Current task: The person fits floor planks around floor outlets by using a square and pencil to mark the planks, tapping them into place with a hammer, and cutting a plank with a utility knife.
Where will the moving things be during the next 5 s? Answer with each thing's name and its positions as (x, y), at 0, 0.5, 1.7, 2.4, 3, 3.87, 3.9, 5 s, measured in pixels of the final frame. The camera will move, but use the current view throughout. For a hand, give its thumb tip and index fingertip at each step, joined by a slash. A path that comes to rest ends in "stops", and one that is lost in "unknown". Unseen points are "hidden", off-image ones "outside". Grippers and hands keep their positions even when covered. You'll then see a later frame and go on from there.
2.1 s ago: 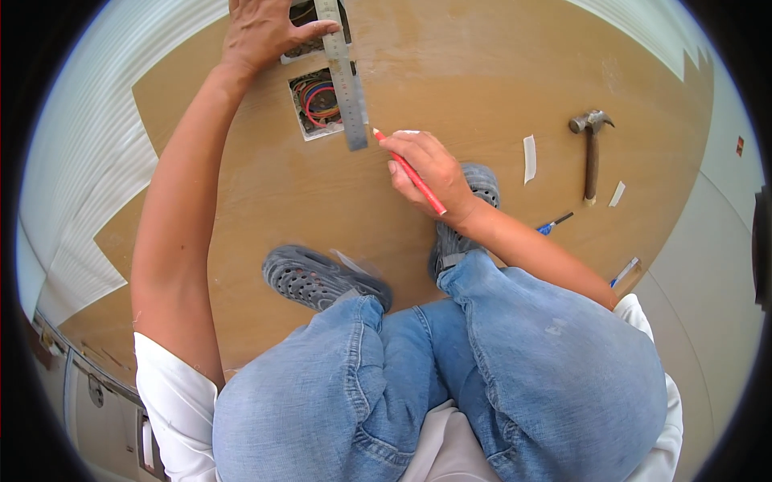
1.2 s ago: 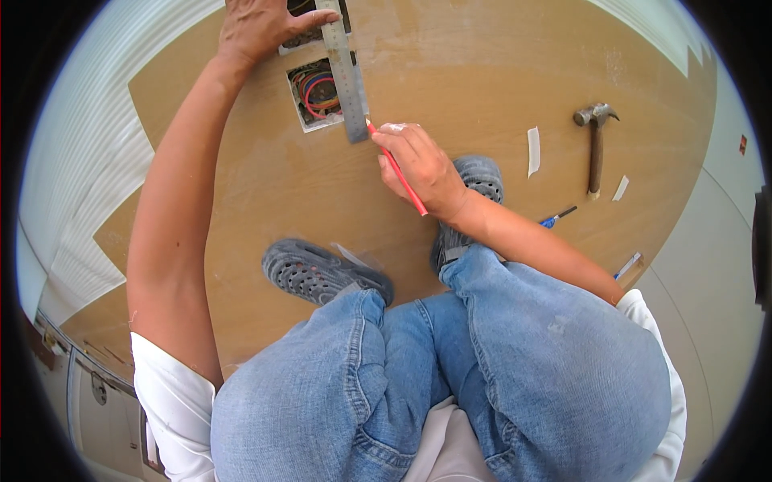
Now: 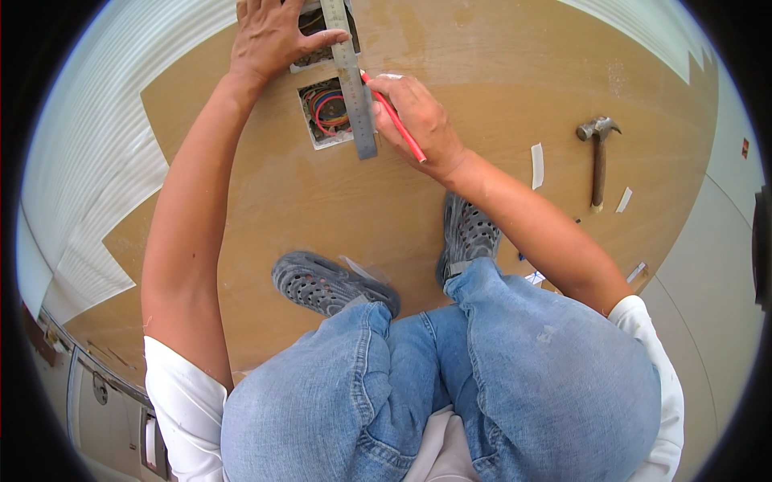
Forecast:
metal try square: (346, 63) (346, 61) (345, 50) (341, 52) (286, 69) (272, 73) stops
red pencil: (393, 118) (399, 124) (434, 143) (432, 144) (433, 141) (332, 121) (331, 119) (327, 124)
left hand: (339, 36)/outside (338, 36)/outside (341, 22)/outside outside (237, 14)/outside (230, 20)/outside (228, 21)/(238, 1) (226, 26)/(237, 4)
right hand: (376, 106)/(372, 82) (380, 114)/(375, 91) (417, 135)/(414, 108) (416, 136)/(410, 111) (418, 135)/(412, 110) (314, 120)/(306, 101) (312, 123)/(304, 101) (311, 136)/(306, 102)

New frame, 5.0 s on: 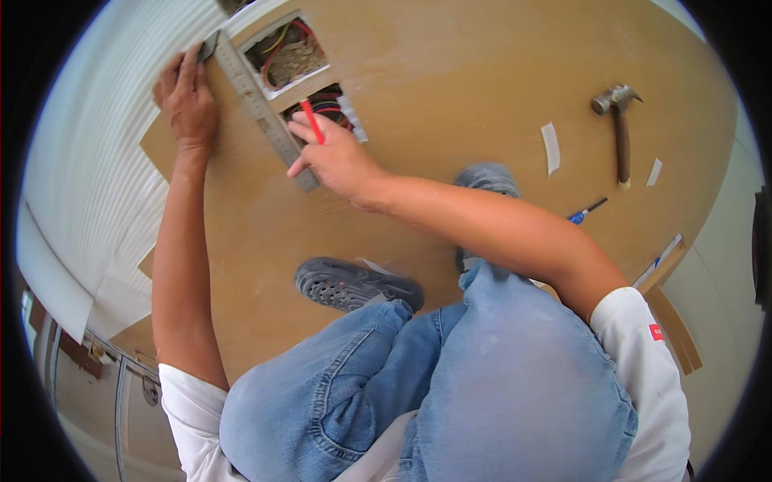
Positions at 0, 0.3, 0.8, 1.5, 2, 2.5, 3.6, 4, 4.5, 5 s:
metal try square: (256, 99) (257, 97) (259, 98) (270, 97) (269, 98) hidden (273, 102) (272, 105) (272, 104) (267, 94)
red pencil: (320, 136) (337, 147) (343, 148) (358, 160) (346, 171) (355, 133) (316, 171) (337, 206) (336, 208) (359, 159)
left hand: (199, 64)/(201, 42) (207, 59)/(205, 40) (226, 56)/(205, 36) (241, 56)/(211, 33) (239, 58)/(201, 35) unknown
right hand: (304, 153)/(297, 116) (320, 164)/(313, 132) (323, 164)/(317, 133) (341, 175)/(328, 142) (336, 190)/(322, 148) (335, 123)/(335, 127) (313, 173)/(294, 156) (331, 200)/(314, 190) (335, 204)/(316, 193) (357, 164)/(331, 143)

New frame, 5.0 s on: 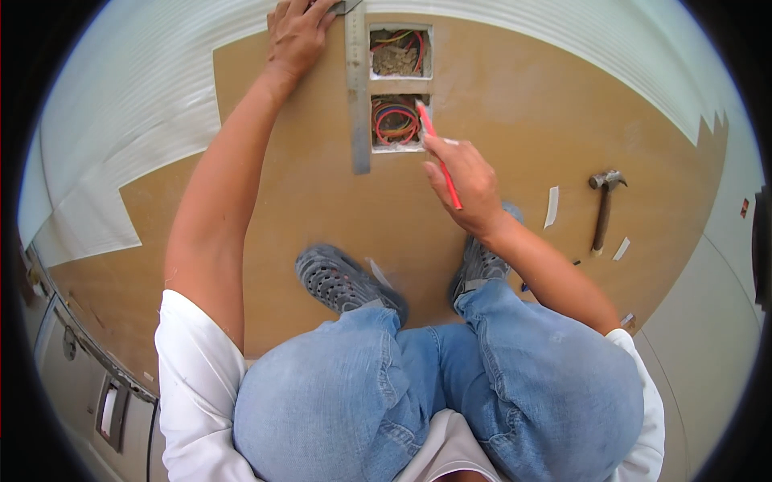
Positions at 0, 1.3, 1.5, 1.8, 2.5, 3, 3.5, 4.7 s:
metal try square: (357, 77) (250, 253) (250, 256) (263, 247) (242, 243) (242, 252) (246, 274) (268, 269)
red pencil: (439, 157) (548, 226) (553, 242) (565, 251) (614, 193) (608, 232) (584, 262) (573, 211)
claw hammer: (603, 210) (603, 210) (603, 210) (603, 210) (602, 204) (600, 241) (574, 260) hidden
left hand: (334, 15)/outside (223, 278)/(209, 275) (228, 281)/(209, 275) (244, 260)/(227, 244) (239, 263)/(217, 239) (248, 271)/(224, 244) (241, 288)/(220, 268) (287, 254)/(244, 260)
right hand: (432, 161)/(426, 134) (538, 241)/(539, 217) (538, 254)/(544, 234) (549, 257)/(560, 241) (591, 200)/(601, 189) (595, 237)/(598, 229) (570, 256)/(580, 249) (556, 212)/(574, 201)

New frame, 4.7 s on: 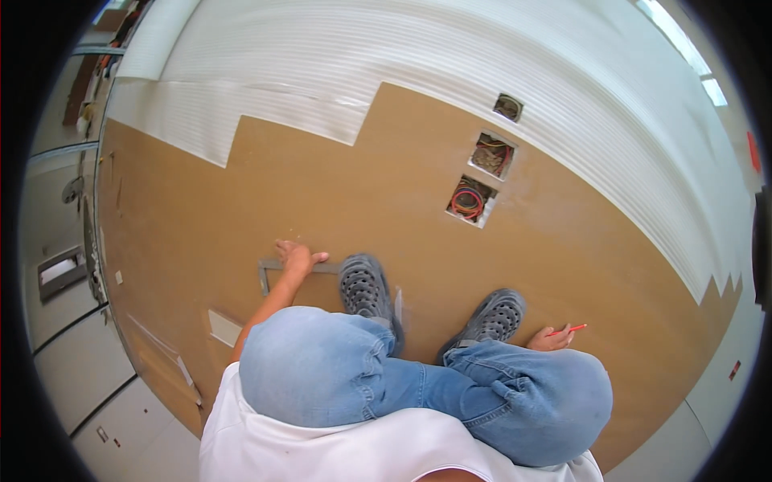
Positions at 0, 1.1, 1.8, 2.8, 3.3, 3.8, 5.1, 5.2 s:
red pencil: (566, 331) (567, 333) (568, 321) (571, 326) (573, 329) hidden (577, 336) (586, 327)
left hand: (324, 259)/(285, 242) (319, 256)/(298, 247) (335, 223)/(316, 215) (312, 255)/(285, 244) (314, 256)/(284, 243) (315, 258)/(282, 242) (309, 249)/(294, 246) (315, 247)/(305, 244)
right hand: (551, 328)/(569, 323) (547, 337)/(567, 335) (529, 320)/(552, 318) unknown

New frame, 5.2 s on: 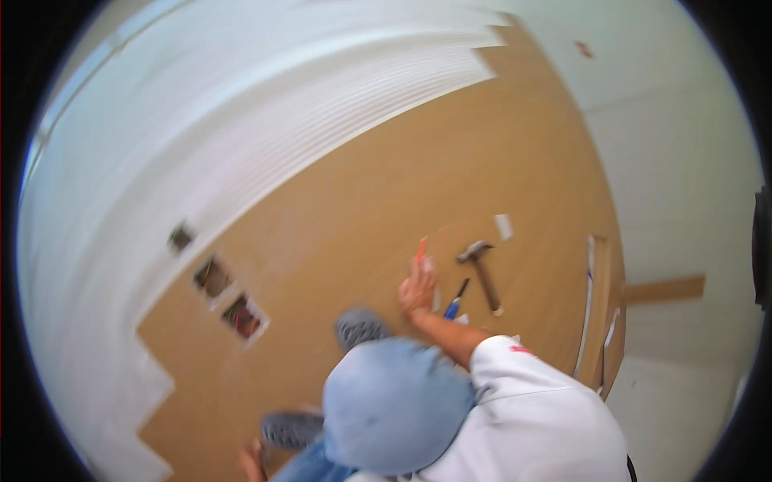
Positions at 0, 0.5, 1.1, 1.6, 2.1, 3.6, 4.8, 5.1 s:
red pencil: (421, 254) (425, 266) (424, 265) (420, 261) hidden (413, 276) stops
floor plank with square hole and notch: (255, 234) (255, 234) (255, 234) (255, 234) (255, 234) (265, 250) stops
left hand: (254, 439)/(250, 444) (244, 407)/(236, 414) (250, 443)/(245, 451) (252, 443)/(245, 453) (242, 436)/(228, 446) (156, 335)/(139, 315) (152, 321)/(139, 318) (173, 292)/(158, 296)
right hand: (408, 283)/(417, 261) (399, 293)/(410, 271) (404, 288)/(414, 265) (404, 284)/(413, 262) (397, 256)/(404, 237) (297, 205)/(300, 183) (284, 211)/(287, 191) (282, 208)/(280, 187)

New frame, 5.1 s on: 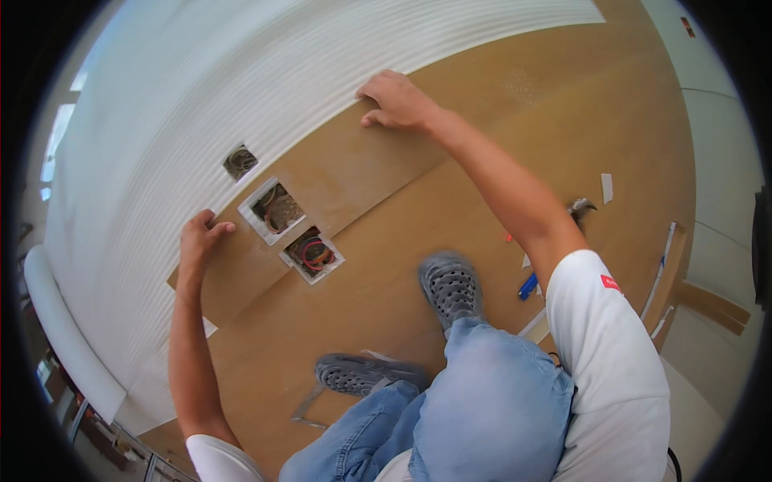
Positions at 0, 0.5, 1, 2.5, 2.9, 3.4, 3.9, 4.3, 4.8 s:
floor plank with square hole and notch: (341, 165) (351, 157) (345, 158) (324, 161) (311, 138) (300, 140) stops
floor plank with one notch: (368, 233) (368, 233) (368, 233) (368, 233) (368, 233) (367, 254) (371, 255) (377, 255) (371, 264)
left hand: (229, 224)/(212, 230) (223, 229)/(203, 238) (219, 227)/(202, 234) (189, 231)/(181, 242) (182, 193)/(174, 194) (240, 304)/(232, 294) (250, 300)/(235, 295) (267, 307)/(243, 297) (260, 312)/(239, 304)
right hand: (364, 120)/(361, 96) (348, 184)/(346, 167) (354, 195)/(356, 176) (392, 178)/(389, 179) (372, 144)/(371, 160) (384, 215)/(375, 204) (378, 193)/(377, 192) (365, 202)/(379, 190) (368, 212)/(379, 200)

